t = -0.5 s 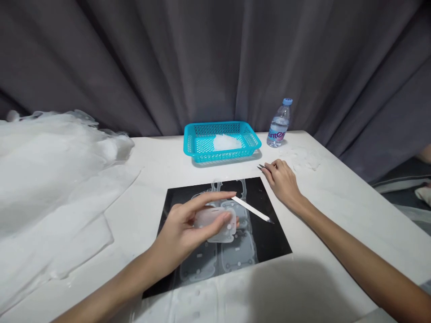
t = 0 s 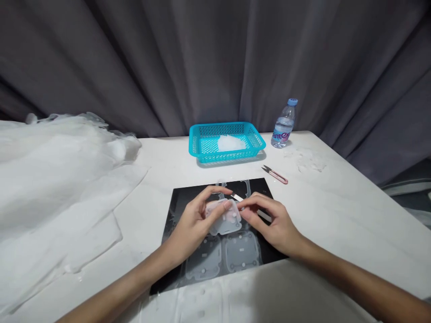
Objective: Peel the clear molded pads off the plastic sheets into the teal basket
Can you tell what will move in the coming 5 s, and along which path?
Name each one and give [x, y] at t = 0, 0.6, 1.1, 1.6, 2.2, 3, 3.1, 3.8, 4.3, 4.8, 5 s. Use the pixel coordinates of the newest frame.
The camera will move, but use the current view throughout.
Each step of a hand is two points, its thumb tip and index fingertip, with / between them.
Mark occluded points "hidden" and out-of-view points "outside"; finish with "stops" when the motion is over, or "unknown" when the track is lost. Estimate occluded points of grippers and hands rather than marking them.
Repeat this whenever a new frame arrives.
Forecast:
white craft knife: [238, 198] [238, 198] [238, 198] [251, 209] [269, 210] [263, 223] [262, 224] [270, 228] [259, 239] [266, 158] [264, 180]
clear molded pad: [224, 217] [237, 213] hidden hidden hidden hidden hidden hidden hidden hidden hidden
clear molded pad: hidden hidden [234, 205] [234, 205] [234, 205] [234, 205] [234, 205] [234, 205] [234, 204] [238, 169] [233, 189]
left hand: [232, 204]/[230, 196] [228, 205]/[235, 195] [237, 240]/[245, 213] [235, 239]/[245, 207] [234, 236]/[241, 213] [238, 241]/[237, 206] [237, 241]/[237, 206] [237, 243]/[238, 207] [237, 231]/[238, 203] [236, 230]/[225, 182] [226, 200]/[224, 203]
right hand: [242, 213]/[236, 212] [240, 195]/[240, 200] [232, 127]/[233, 131] [253, 211]/[257, 205] [250, 216]/[246, 218] [244, 224]/[242, 226] [245, 224]/[241, 225] [251, 225]/[247, 227] [243, 226]/[234, 221] [245, 158]/[249, 168] [239, 182]/[238, 188]

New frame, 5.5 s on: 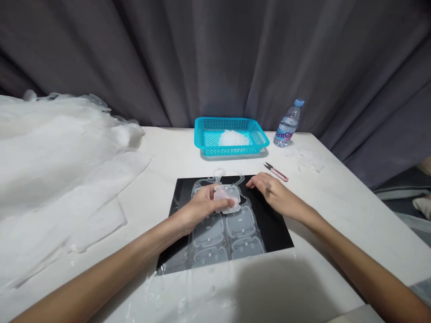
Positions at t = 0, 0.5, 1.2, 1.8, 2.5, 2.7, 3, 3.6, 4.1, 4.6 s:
white craft knife: [267, 187] [264, 196] [250, 196] [250, 195] [243, 201] [242, 198] [251, 179] [263, 201] [248, 117] [246, 200]
clear molded pad: [228, 198] [228, 202] [234, 217] [229, 212] [235, 215] [235, 220] [236, 211] [232, 207] hidden hidden
left hand: [239, 202]/[230, 198] [242, 195]/[236, 198] [252, 208]/[244, 214] [239, 202]/[229, 211] [235, 207]/[235, 214] [236, 220]/[241, 223] [233, 202]/[235, 211] [229, 193]/[229, 206] [211, 217]/[216, 199] [208, 225]/[214, 204]
right hand: [255, 178]/[250, 190] [241, 195]/[241, 200] [246, 197]/[244, 199] [239, 201]/[236, 203] [245, 203]/[240, 204] [242, 197]/[240, 199] [250, 179]/[244, 179] [244, 199]/[243, 199] [245, 120]/[242, 127] [227, 198]/[222, 210]

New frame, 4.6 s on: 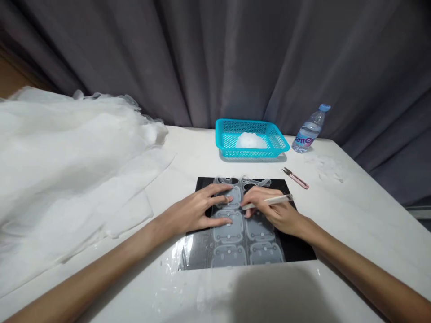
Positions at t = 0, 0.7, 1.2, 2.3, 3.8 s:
white craft knife: [269, 201] [261, 213] [259, 216] [268, 216] [258, 225]
left hand: [227, 222]/[233, 202] [230, 225]/[231, 200] [231, 224]/[231, 200] [230, 224]/[233, 199] [231, 223]/[234, 189]
right hand: [251, 198]/[244, 209] [239, 214]/[236, 216] [238, 216]/[234, 217] [246, 215]/[240, 215] [237, 215]/[230, 211]

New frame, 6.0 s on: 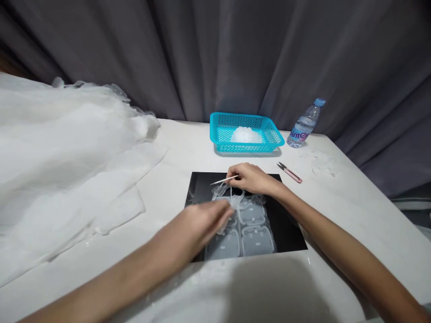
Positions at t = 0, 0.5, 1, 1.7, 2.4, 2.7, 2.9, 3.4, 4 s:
white craft knife: [225, 180] [227, 187] [230, 179] [246, 184] [248, 179] [251, 169] [253, 163] [253, 167] [283, 134]
clear molded pad: [224, 218] [217, 208] [226, 218] [225, 204] [227, 195] [228, 184] [235, 182] [244, 167] hidden
left hand: [229, 215]/[227, 224] [225, 201]/[218, 197] [231, 218]/[237, 220] [229, 194]/[221, 187] [227, 197]/[215, 180] [225, 190]/[215, 176] [238, 211]/[233, 191] [235, 218]/[235, 198] [252, 231]/[253, 205]
right hand: [227, 181]/[229, 184] [228, 198]/[230, 201] [234, 185]/[232, 187] [239, 191]/[237, 191] [233, 186]/[233, 184] [236, 176]/[237, 175] [240, 169]/[240, 169] [249, 160]/[248, 161] [278, 120]/[262, 132]

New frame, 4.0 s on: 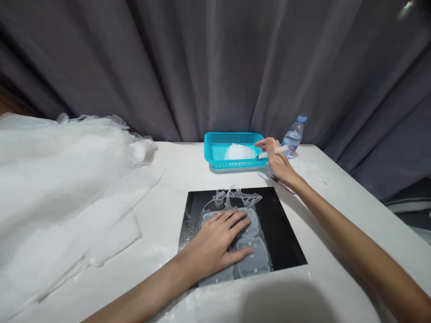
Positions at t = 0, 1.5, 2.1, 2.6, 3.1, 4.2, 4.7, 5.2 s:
white craft knife: [273, 152] [285, 236] [294, 236] [291, 241] [279, 245] [259, 226] [259, 218] [252, 209]
clear molded pad: [249, 223] [249, 223] [249, 223] [249, 223] [250, 220] [241, 231] [241, 231] [248, 233]
left hand: [251, 251]/[251, 222] [252, 249]/[250, 218] [252, 248]/[252, 218] [251, 247]/[249, 219] [255, 237]/[247, 202] [247, 221]/[237, 220] [246, 223]/[242, 225] [251, 235]/[248, 238]
right hand: [266, 139]/[254, 150] [261, 239]/[256, 239] [270, 237]/[263, 239] [266, 240]/[259, 241] [257, 237]/[250, 233] [244, 211]/[242, 218] [247, 220]/[250, 224] [248, 216]/[248, 215]

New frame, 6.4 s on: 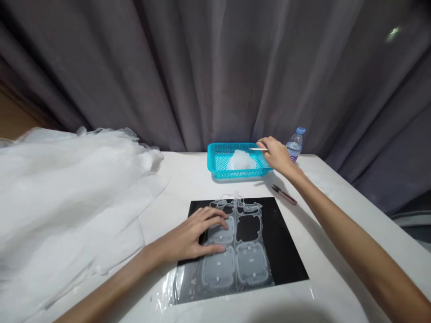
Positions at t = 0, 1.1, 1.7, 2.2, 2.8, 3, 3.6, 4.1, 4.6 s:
white craft knife: [259, 150] [256, 251] [252, 260] [258, 261] [252, 266] [248, 215] [258, 247] [234, 224] [242, 220]
clear molded pad: [220, 230] [220, 230] [220, 230] [220, 230] [220, 230] [226, 212] [219, 232] [220, 243] [223, 245]
left hand: [223, 250]/[227, 230] [222, 262]/[225, 232] [222, 266]/[225, 232] [222, 267]/[225, 233] [221, 261]/[226, 219] [221, 260]/[222, 206] [216, 219]/[219, 237] [222, 236]/[222, 235] [224, 235]/[223, 241]
right hand: [257, 145]/[256, 151] [234, 252]/[229, 254] [233, 255]/[228, 258] [235, 259]/[229, 260] [223, 256]/[220, 251] [228, 212]/[231, 221] [227, 264]/[210, 252] [219, 219]/[225, 229] [224, 228]/[229, 230]

